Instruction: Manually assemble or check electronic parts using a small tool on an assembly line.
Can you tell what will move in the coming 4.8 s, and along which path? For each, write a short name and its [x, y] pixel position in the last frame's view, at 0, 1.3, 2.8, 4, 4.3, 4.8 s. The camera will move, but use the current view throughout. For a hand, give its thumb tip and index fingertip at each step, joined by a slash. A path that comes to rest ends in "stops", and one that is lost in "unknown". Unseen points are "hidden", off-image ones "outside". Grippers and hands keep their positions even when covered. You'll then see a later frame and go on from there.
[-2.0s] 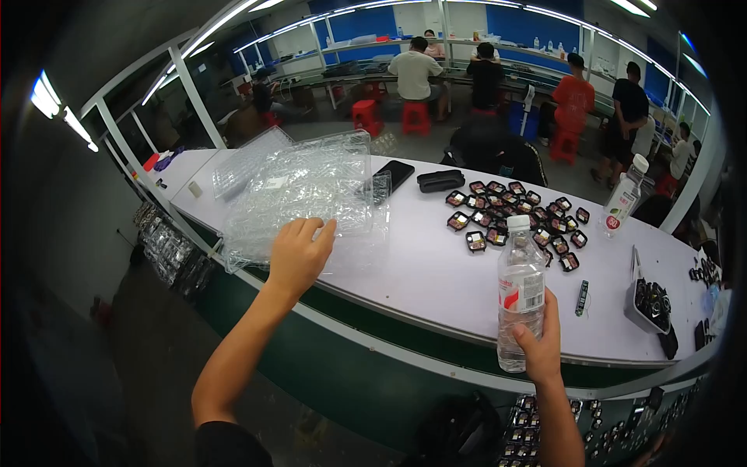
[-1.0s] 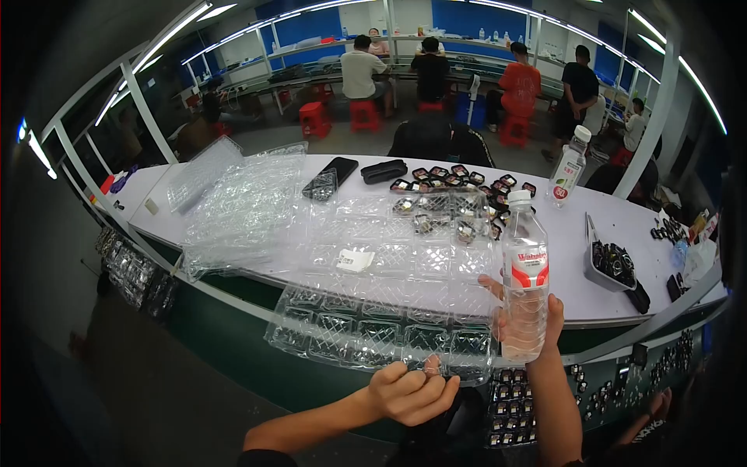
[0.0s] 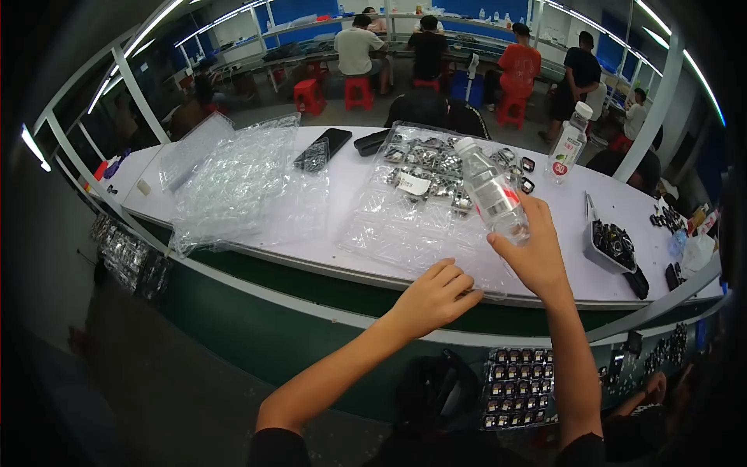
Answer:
clear water bottle with red label: [493, 193] [322, 161] hidden hidden hidden hidden
clear plastic tray: [236, 184] [126, 260] [469, 380] [547, 391] [600, 392] [537, 388]
left hand: [463, 305]/[477, 294] [153, 338]/[142, 337] [438, 443]/[453, 441] [425, 435]/[431, 432] [442, 445]/[448, 443] [489, 463]/outside
right hand: [498, 235]/[519, 193] [346, 191]/[351, 141] [504, 417]/[508, 402] [594, 408]/[596, 391] [606, 429]/[616, 418] [575, 392]/[578, 397]

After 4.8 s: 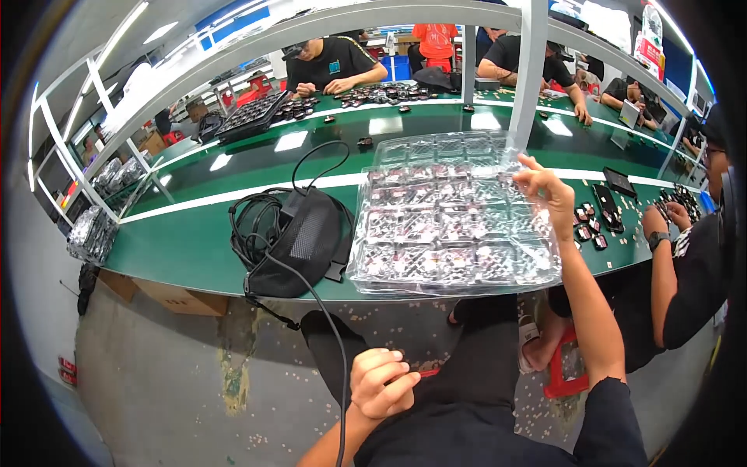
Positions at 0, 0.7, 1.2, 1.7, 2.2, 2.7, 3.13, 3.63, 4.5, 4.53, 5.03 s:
clear plastic tray: [453, 212] [425, 232] stops
metal tweezers: hidden [523, 250] hidden hidden hidden [517, 243] hidden hidden [448, 326] stops
black smartwatch module with red board: hidden hidden hidden [524, 204] [524, 204] [524, 204] [530, 207] [518, 212] [438, 295] [436, 296] [431, 295]
left hand: [407, 366]/[414, 373] [391, 268]/[390, 241] [395, 269]/[388, 244] [401, 269]/[395, 238] [432, 277]/[422, 246] [441, 292]/[430, 247] [473, 364]/[491, 354] [474, 343]/[484, 326] [433, 346]/[430, 321] [432, 346]/[426, 321] [429, 343]/[421, 321]
right hand: [522, 192]/[530, 193] [499, 212]/[484, 209] [489, 210]/[476, 204] [460, 248]/[451, 235] [463, 260]/[452, 237] [519, 246]/[522, 230] [531, 231]/[538, 229] [521, 249]/[534, 219] [464, 334]/[456, 314] stops

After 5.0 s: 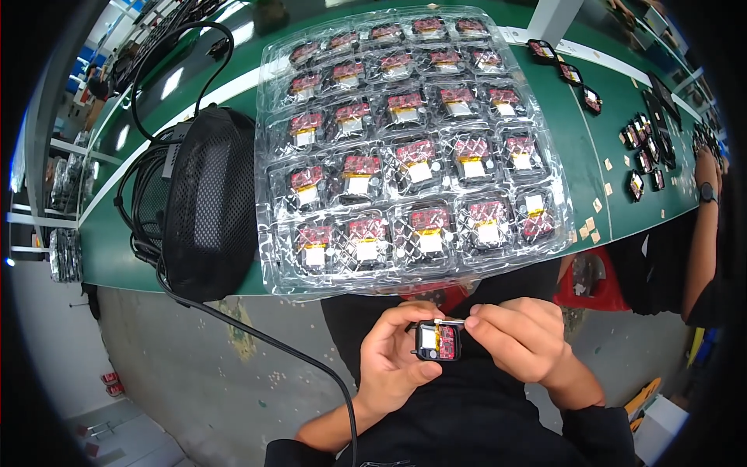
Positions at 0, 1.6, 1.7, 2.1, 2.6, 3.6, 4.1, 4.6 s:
metal tweezers: [455, 322] [446, 318] [445, 318] [448, 318] [453, 314] [537, 241] [535, 232] [539, 235]
black smartwatch module with red board: [438, 342] [426, 333] [426, 333] [431, 334] [435, 332] [303, 249] [315, 230] [317, 236]
left hand: [434, 368]/[421, 310] [436, 362]/[416, 306] [435, 362]/[416, 306] [439, 361]/[420, 304] [445, 359]/[427, 304] [332, 268]/[303, 258] [354, 271]/[322, 233] [370, 278]/[325, 235]
right hand: [479, 332]/[474, 318] [465, 321]/[466, 317] [464, 321]/[466, 317] [466, 320]/[468, 316] [471, 318]/[472, 312] [512, 256]/[542, 214] [510, 249]/[537, 211] [519, 242]/[549, 199]

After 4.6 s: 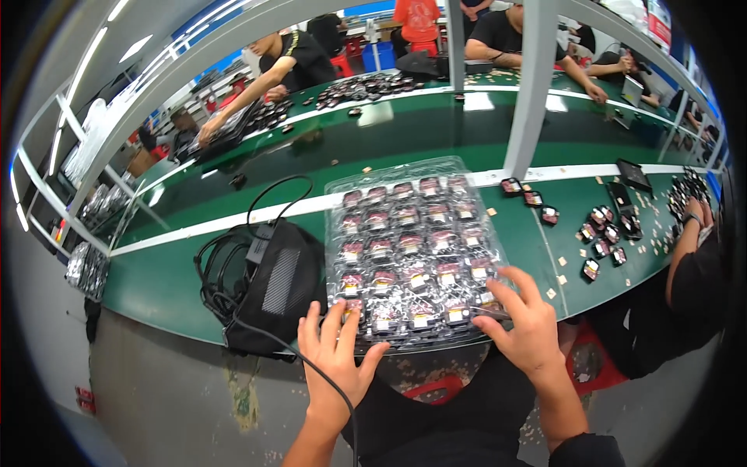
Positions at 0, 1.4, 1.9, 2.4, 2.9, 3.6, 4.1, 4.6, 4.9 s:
metal tweezers: [493, 313] [467, 403] [439, 387] [433, 384] [437, 383] [427, 380] stops
black smartwatch module with red board: [591, 270] [425, 403] [429, 410] [427, 407] [429, 407] [420, 404] stops
left hand: [380, 345]/[355, 313] [430, 418]/[425, 370] [435, 420]/[423, 374] [436, 414]/[417, 367] [437, 411]/[418, 365] [428, 408]/[409, 364] stops
right hand: [479, 319]/[497, 289] [445, 430]/[459, 375] [453, 390]/[451, 379] [444, 390]/[443, 379] [446, 388]/[446, 375] [440, 386]/[440, 374] [437, 387]/[439, 376] [440, 389]/[438, 376] [448, 387]/[439, 375]

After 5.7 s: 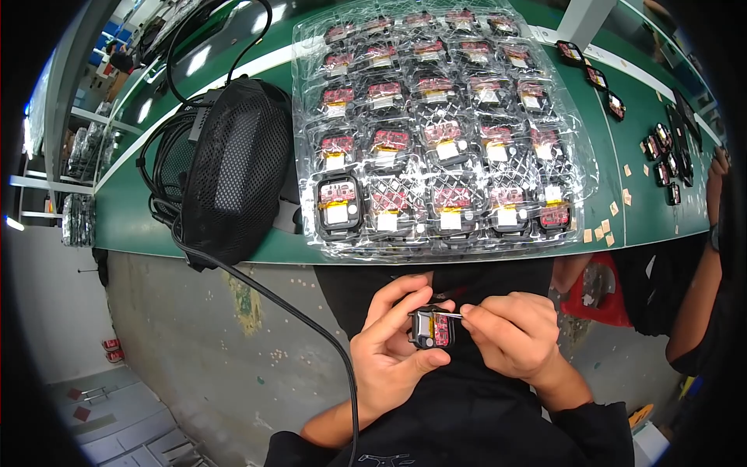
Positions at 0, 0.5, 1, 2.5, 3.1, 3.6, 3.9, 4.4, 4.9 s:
metal tweezers: [451, 314] [451, 315] [477, 324] [601, 262] [609, 143] [567, 250] [500, 346] [469, 320] [474, 312]
black smartwatch module with red board: [432, 329] [435, 332] [422, 346] [329, 154] [334, 149] [339, 144] stops
black smartwatch module with red board: [615, 105] [615, 105] [615, 105] [615, 105] [615, 138] [530, 337] [458, 337] [457, 337] [465, 327]
left hand: [450, 358]/[428, 286] [454, 362]/[433, 289] [453, 391]/[417, 312] [373, 185]/[340, 149] [400, 195]/[346, 147] [504, 387]/[505, 298] [454, 373]/[446, 305] [463, 373]/[442, 314] [474, 363]/[454, 304]
right hand: [467, 321]/[467, 309] [464, 320]/[467, 311] [486, 322]/[490, 305] [572, 227]/[598, 186] [608, 149]/[618, 143] [513, 368]/[558, 326] [470, 370]/[491, 325] [490, 330]/[478, 310] [491, 320]/[483, 304]

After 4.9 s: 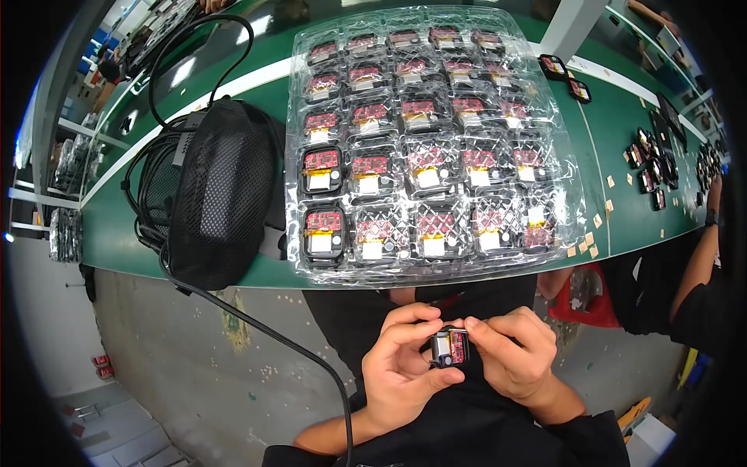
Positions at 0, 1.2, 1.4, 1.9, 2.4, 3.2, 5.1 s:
metal tweezers: [460, 329] [543, 266] [536, 261] [540, 259] [625, 173] hidden [643, 199]
black smartwatch module with red board: [451, 347] [336, 238] [313, 140] [319, 128] [326, 115] stops
black smartwatch module with red board: [633, 155] [633, 155] [633, 155] [633, 155] [630, 161] [500, 360] [322, 231]
left hand: [461, 379]/[439, 324] [390, 269]/[328, 243] [338, 144]/[314, 133] [353, 153]/[331, 116] [479, 254]/[453, 167] [491, 352]/[508, 326] [377, 236]/[331, 220]
right hand: [476, 335]/[468, 322] [533, 268]/[547, 235] [526, 266]/[538, 233] [527, 269]/[537, 238] [621, 178]/[633, 173] [487, 391]/[520, 333] [639, 195]/[651, 189]

